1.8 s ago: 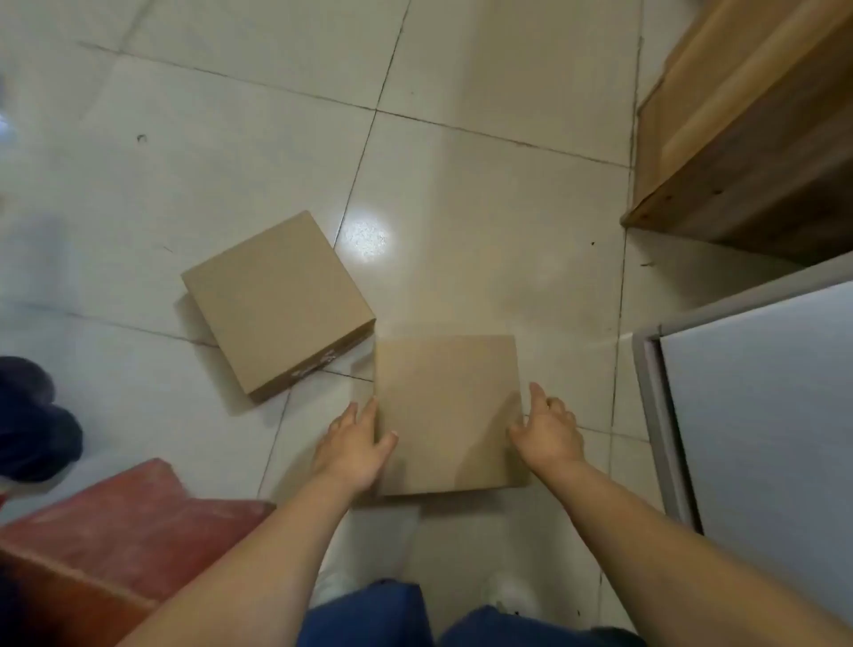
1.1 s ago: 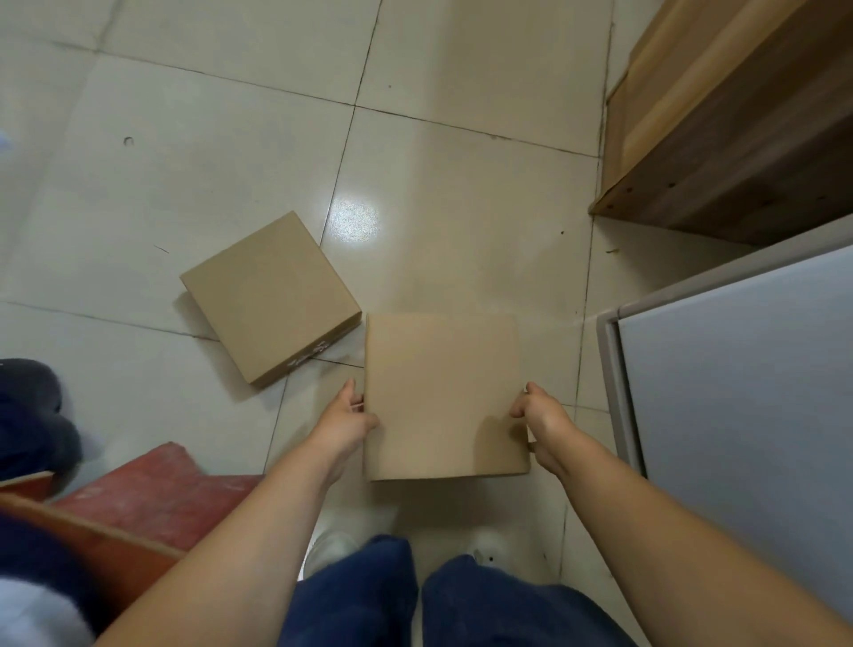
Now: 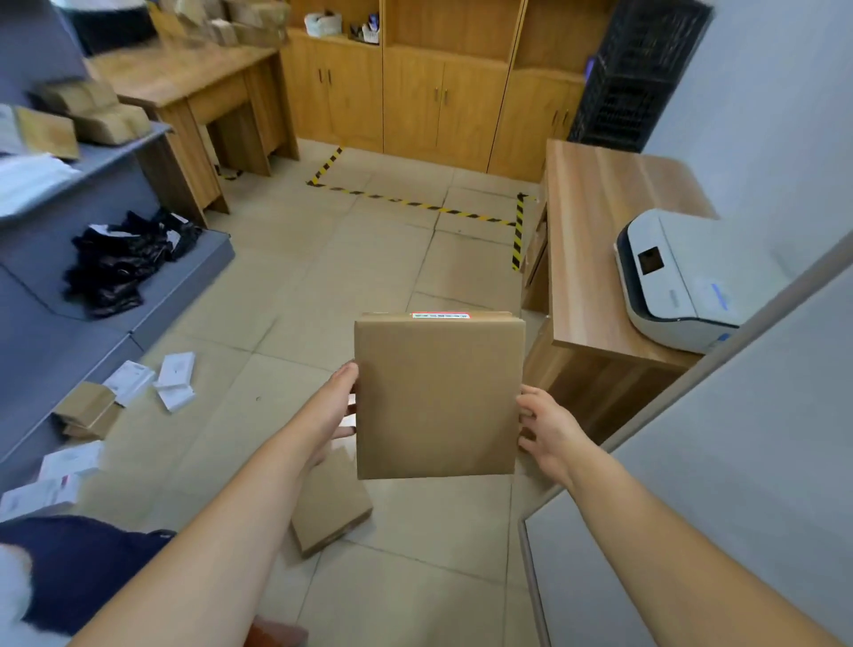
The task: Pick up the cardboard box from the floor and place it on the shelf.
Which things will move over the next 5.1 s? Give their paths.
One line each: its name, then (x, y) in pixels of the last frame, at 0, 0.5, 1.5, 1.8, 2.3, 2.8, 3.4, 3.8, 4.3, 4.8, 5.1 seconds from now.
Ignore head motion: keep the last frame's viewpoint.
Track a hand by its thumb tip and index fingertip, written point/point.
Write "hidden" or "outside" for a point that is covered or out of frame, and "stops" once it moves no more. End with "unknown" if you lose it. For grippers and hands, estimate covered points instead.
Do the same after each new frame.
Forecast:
cardboard box with red sticker: (437, 396) (425, 314) (392, 285) (399, 268) (374, 222) (379, 195) (445, 109) (445, 76) (419, 27) (422, 17) outside
left hand: (357, 363)/(381, 367) (258, 264)/(316, 274) (255, 319)/(253, 229) (255, 338)/(246, 233) (234, 316)/(223, 204) (276, 272)/(259, 186) (384, 159)/(368, 109) (399, 117)/(385, 79) (380, 59)/(372, 30) (390, 41)/(383, 18) (389, 18)/outside
right hand: (517, 399)/(509, 388) (539, 329)/(519, 336) (526, 328)/(503, 350) (500, 361)/(512, 328) (477, 335)/(484, 286) (457, 279)/(475, 250) (498, 158)/(497, 145) (488, 115)/(489, 105) (452, 58)/(461, 46) (447, 43)/(458, 28) (441, 20)/(450, 6)

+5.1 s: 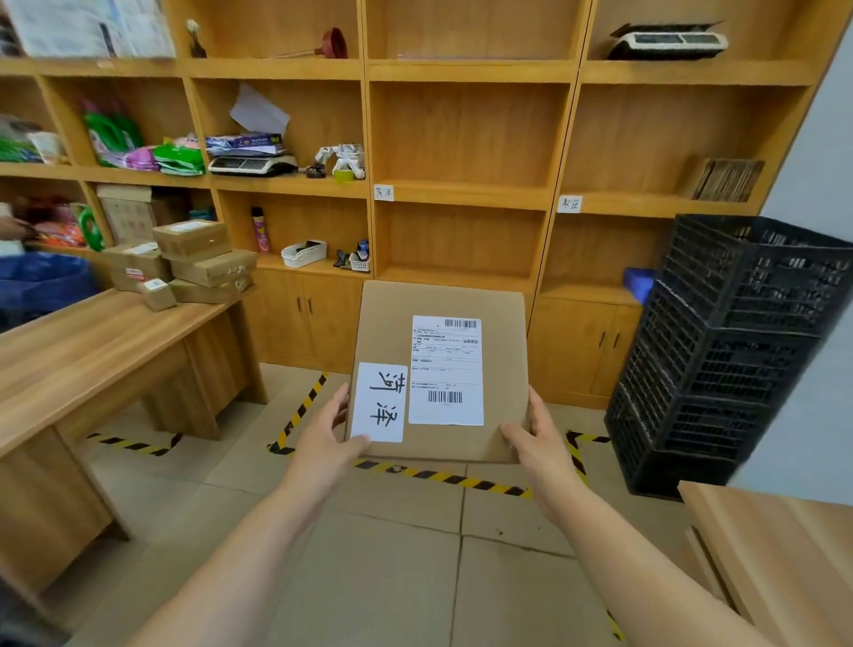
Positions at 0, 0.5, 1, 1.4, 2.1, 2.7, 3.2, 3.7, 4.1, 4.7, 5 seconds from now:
cardboard box with red sticker: (440, 372) (386, 289) (373, 251) (388, 235) (396, 203) (394, 177) (395, 159) stops
left hand: (369, 437)/(349, 380) (337, 334)/(326, 298) (338, 287)/(332, 255) (357, 261)/(360, 242) (374, 225)/(375, 209) (374, 197)/(374, 183) (383, 183)/(378, 165) (387, 181)/(384, 164) (385, 184)/(388, 165) (387, 177)/(390, 161) (386, 177)/(389, 162)
right hand: (504, 422)/(519, 379) (426, 318)/(446, 294) (399, 274)/(416, 252) (410, 254)/(416, 239) (416, 218)/(417, 206) (411, 192)/(412, 182) (404, 177)/(410, 162) stops

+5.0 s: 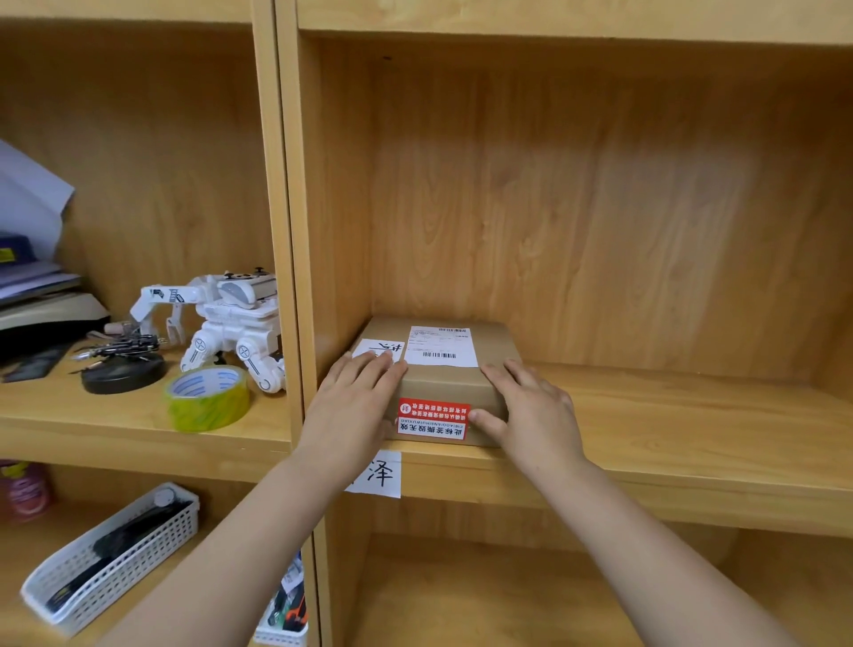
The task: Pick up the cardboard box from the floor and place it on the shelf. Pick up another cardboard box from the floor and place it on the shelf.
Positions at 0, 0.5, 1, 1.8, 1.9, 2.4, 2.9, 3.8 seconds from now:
left hand: (387, 428)/(398, 366) (533, 462)/(544, 419) (657, 504)/(680, 471) unknown
right hand: (469, 408)/(483, 361) (577, 444)/(588, 384) (724, 522)/(736, 472) unknown

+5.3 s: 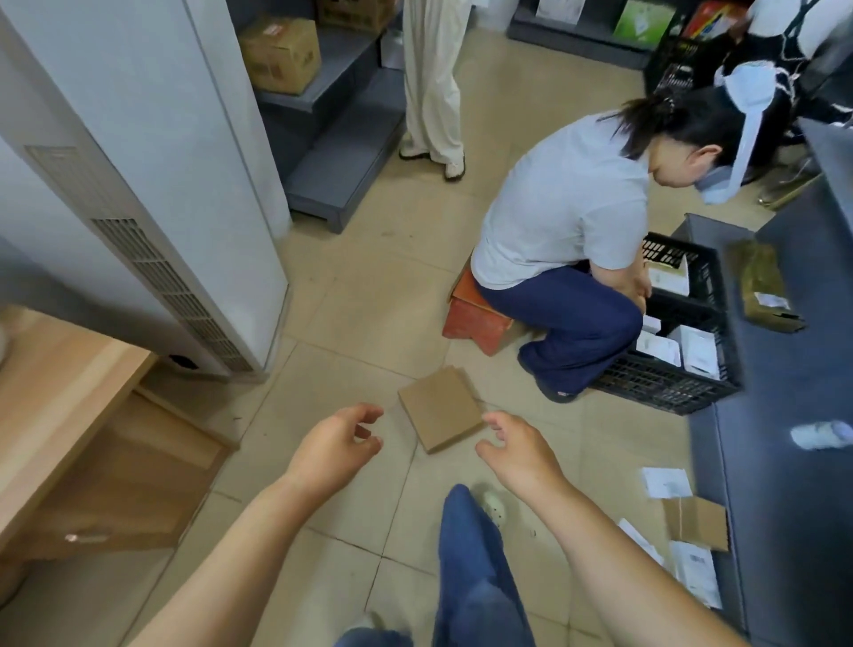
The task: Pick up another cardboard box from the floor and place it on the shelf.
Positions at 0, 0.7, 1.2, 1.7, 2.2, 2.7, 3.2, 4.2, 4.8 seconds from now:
cardboard box with torn sticker: (441, 408) (441, 408) (441, 408) (437, 408) (428, 403) (409, 347) (359, 283) (186, 204) (202, 171)
left hand: (377, 436)/(381, 409) (420, 360)/(418, 348) (412, 401)/(406, 394) (416, 411)/(397, 409) (412, 398)/(401, 401) (382, 343)/(372, 347) (297, 274)/(300, 287) (36, 214)/(77, 220) (84, 199)/(80, 179)
right hand: (480, 439)/(482, 410) (490, 350)/(486, 342) (458, 394)/(457, 389) (451, 397)/(459, 388) (440, 391)/(455, 380) (429, 326)/(440, 312) (384, 247)/(390, 239) (250, 119)/(240, 160) (243, 80)/(247, 129)

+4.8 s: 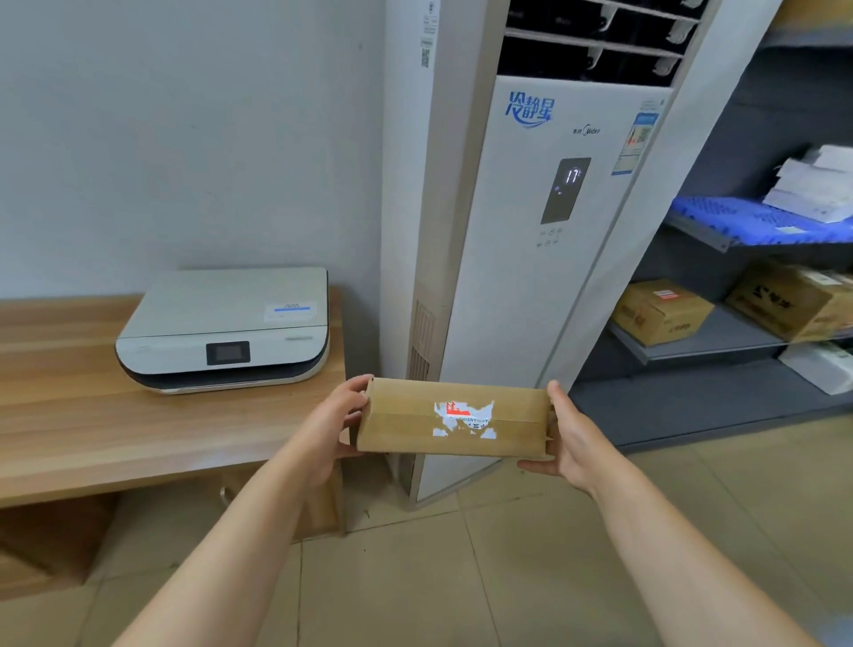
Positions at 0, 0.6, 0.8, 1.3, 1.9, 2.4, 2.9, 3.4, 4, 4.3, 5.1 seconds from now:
cardboard box with torn sticker: (453, 418) (429, 380) (427, 366) (418, 339) (213, 352) outside outside outside outside outside hidden
left hand: (365, 394)/(379, 378) (351, 395)/(345, 400) (355, 405)/(339, 388) (352, 424)/(326, 366) (145, 469)/(99, 412) outside outside outside unknown
right hand: (546, 381)/(522, 405) (513, 398)/(508, 379) (516, 402)/(502, 368) (497, 377)/(495, 345) (316, 359)/(306, 334) (60, 369)/(39, 339) outside outside outside outside outside

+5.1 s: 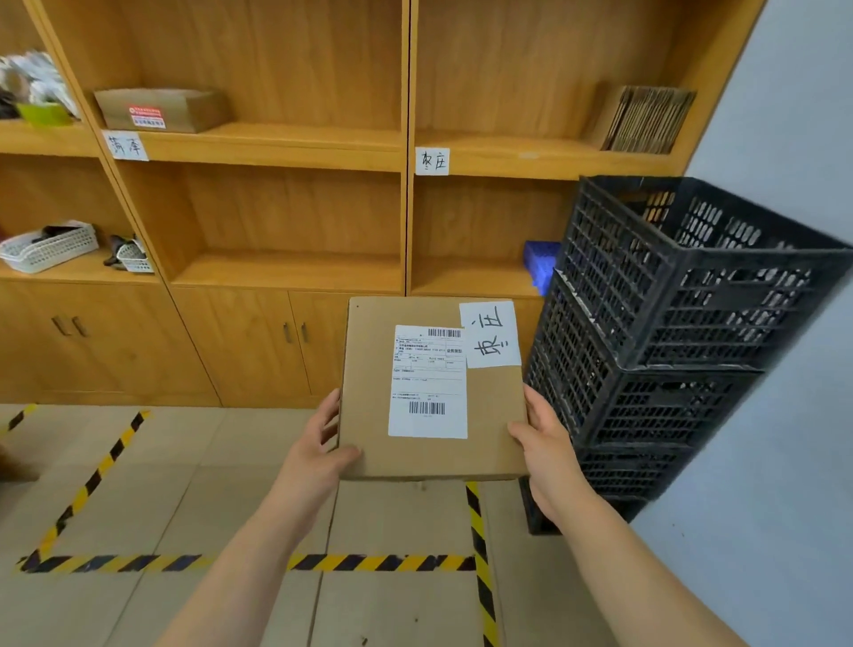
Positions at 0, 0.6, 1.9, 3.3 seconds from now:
cardboard box with torn sticker: (433, 388) (435, 266) (485, 116) (468, 108)
left hand: (362, 446)/(341, 386) (381, 298)/(373, 263) (461, 150)/(447, 114) (443, 139)/(447, 113)
right hand: (511, 422)/(511, 380) (486, 301)/(490, 267) (518, 143)/(524, 115) (497, 124)/(502, 97)

